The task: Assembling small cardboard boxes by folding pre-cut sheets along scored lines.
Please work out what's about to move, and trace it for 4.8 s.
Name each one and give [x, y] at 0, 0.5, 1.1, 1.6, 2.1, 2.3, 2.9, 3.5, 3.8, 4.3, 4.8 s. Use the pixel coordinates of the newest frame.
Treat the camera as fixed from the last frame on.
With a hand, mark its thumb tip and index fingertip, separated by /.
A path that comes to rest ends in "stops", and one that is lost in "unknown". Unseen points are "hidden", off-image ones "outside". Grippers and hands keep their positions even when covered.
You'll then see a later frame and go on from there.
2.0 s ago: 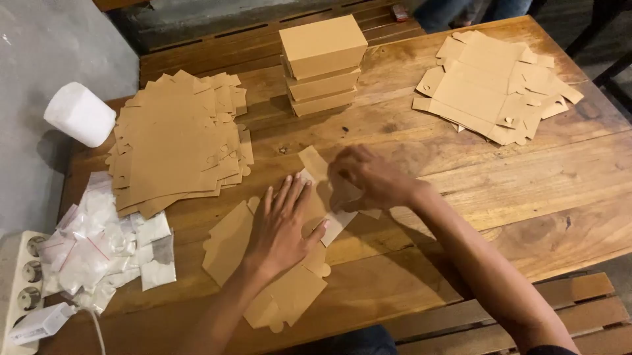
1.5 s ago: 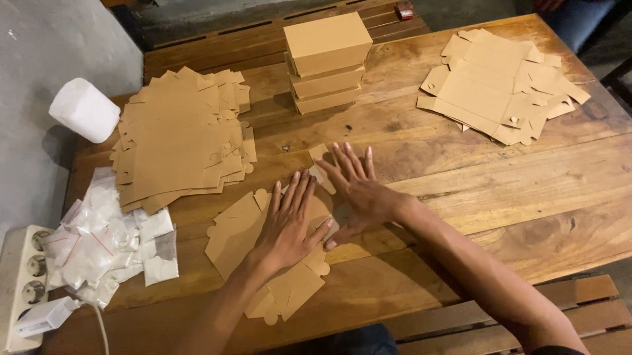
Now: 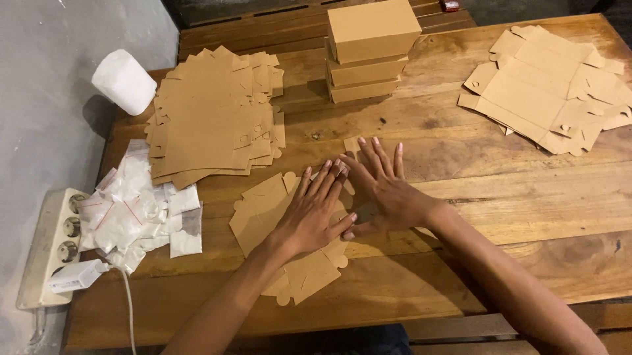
left hand: [356, 217]/[345, 177] [355, 219]/[345, 175] [357, 217]/[342, 173] [356, 218]/[338, 174] [355, 217]/[342, 182] [356, 217]/[344, 183] [351, 219]/[338, 189] [348, 214]/[343, 184] stops
right hand: [347, 240]/[339, 156] [372, 222]/[379, 138] [356, 243]/[352, 154] [355, 235]/[356, 144] [382, 220]/[383, 133] [373, 225]/[375, 135] [338, 246]/[338, 155] [378, 222]/[382, 133] [363, 231]/[364, 143] [348, 238]/[343, 150] [381, 224]/[380, 134]

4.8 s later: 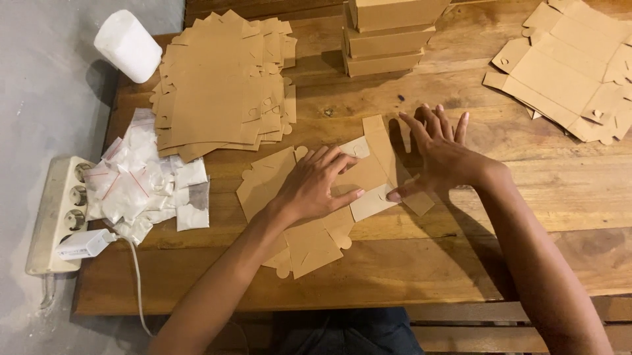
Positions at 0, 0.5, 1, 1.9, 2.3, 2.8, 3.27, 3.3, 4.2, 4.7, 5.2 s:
flat die-cut cardboard box blank: [328, 194] [327, 195] [327, 194] [327, 195] [327, 194] [341, 212] [343, 218] stops
left hand: [358, 195]/[356, 164] [360, 197]/[356, 165] [359, 196]/[356, 165] [358, 196]/[356, 164] [360, 196]/[353, 167] [375, 238]/[377, 191] [383, 240]/[385, 198] [383, 239]/[384, 198] [387, 242]/[387, 196] stops
right hand: [393, 208]/[398, 113] [369, 223]/[370, 128] [365, 219]/[373, 127] [385, 216]/[387, 121] [350, 230]/[351, 138] [404, 152]/[423, 147] [391, 172]/[413, 152] [390, 173]/[411, 155] [413, 177]/[432, 164] [404, 177]/[419, 151] [384, 176]/[404, 99]

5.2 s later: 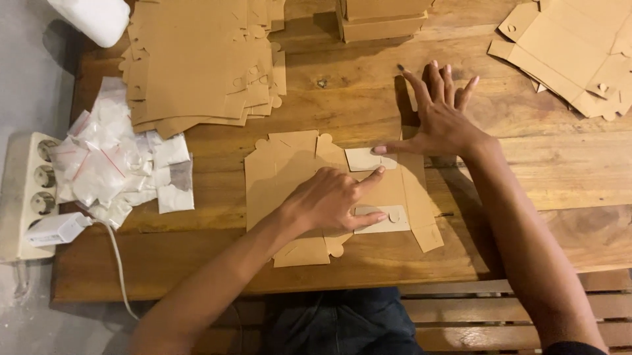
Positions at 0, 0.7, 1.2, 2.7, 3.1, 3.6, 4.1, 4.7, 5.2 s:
right hand: [381, 152]/[404, 68] [342, 156]/[378, 79] [410, 148]/[424, 70] [402, 150]/[404, 83] [403, 152]/[406, 79] [385, 153]/[398, 80] [352, 154]/[393, 77] [369, 156]/[399, 81] [391, 151]/[418, 75]

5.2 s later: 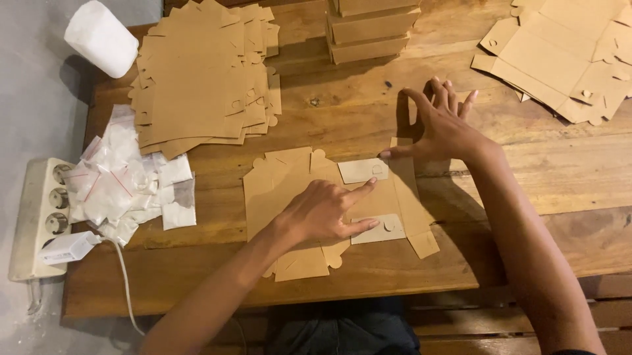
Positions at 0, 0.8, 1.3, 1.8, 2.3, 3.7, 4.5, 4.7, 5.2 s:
flat die-cut cardboard box blank: [333, 209] [332, 209] [332, 210] [332, 209] [331, 201] [362, 170] [354, 176] [355, 176] [378, 182]
left hand: [373, 229]/[376, 186] [372, 226]/[375, 186] [374, 223]/[372, 190] [369, 210]/[371, 183] [341, 159]/[341, 152] [383, 223]/[386, 217] [376, 209]/[374, 194] [378, 211]/[381, 199] [370, 235]/[377, 237]
right hand: [381, 162]/[404, 90] [355, 164]/[370, 104] [347, 167]/[362, 114] [387, 158]/[405, 97] [375, 147]/[375, 142] [434, 83]/[400, 94] [387, 148]/[374, 137] [382, 151]/[372, 132] [428, 142]/[415, 120]

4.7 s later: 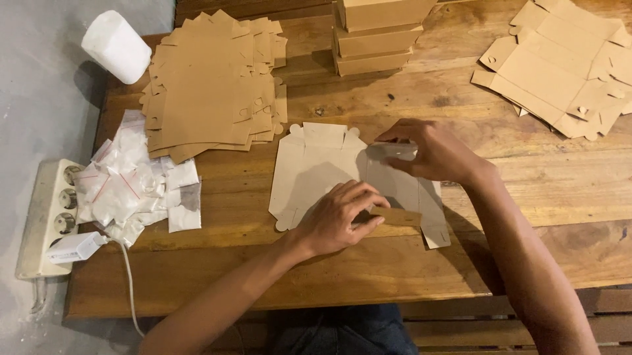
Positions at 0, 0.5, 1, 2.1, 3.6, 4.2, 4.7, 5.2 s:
flat die-cut cardboard box blank: [358, 183] [381, 190] [376, 191] [332, 206] [337, 222] stops
left hand: [381, 218]/[383, 207] [372, 241]/[379, 244] [367, 219]/[361, 169] [356, 197]/[349, 172] [362, 222]/[370, 189] [361, 220]/[381, 182] [362, 220]/[375, 187] [366, 223]/[376, 187]
right hand: [385, 160]/[376, 141] [430, 153]/[417, 131] [399, 146]/[399, 138] [367, 190]/[359, 182] [358, 250]/[363, 163] [377, 218]/[387, 143] [368, 236]/[365, 145] [354, 253]/[351, 136]

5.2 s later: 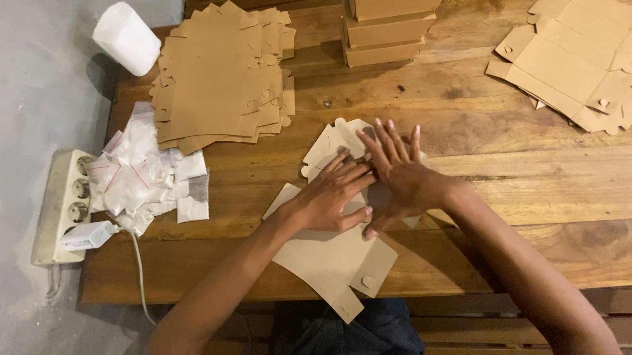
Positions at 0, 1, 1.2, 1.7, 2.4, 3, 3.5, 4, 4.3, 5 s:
flat die-cut cardboard box blank: [344, 215] [344, 215] [344, 215] [344, 214] [344, 214] [343, 214] [344, 212] [353, 204] [361, 198] [365, 198]
left hand: [373, 215]/[383, 180] [370, 213]/[382, 179] [365, 213]/[375, 180] [368, 213]/[387, 175] [369, 213]/[386, 178] [370, 214]/[383, 178] [347, 193]/[357, 162] [309, 173]/[302, 171] [329, 192]/[325, 190] [330, 181]/[331, 161]
right hand: [360, 246]/[358, 127] [365, 238]/[363, 125] [358, 256]/[350, 141] [381, 216]/[384, 107] [380, 218]/[382, 110] [365, 246]/[358, 136] [381, 215]/[374, 124] [338, 189]/[336, 155] [344, 180]/[334, 153] [342, 188]/[333, 151]

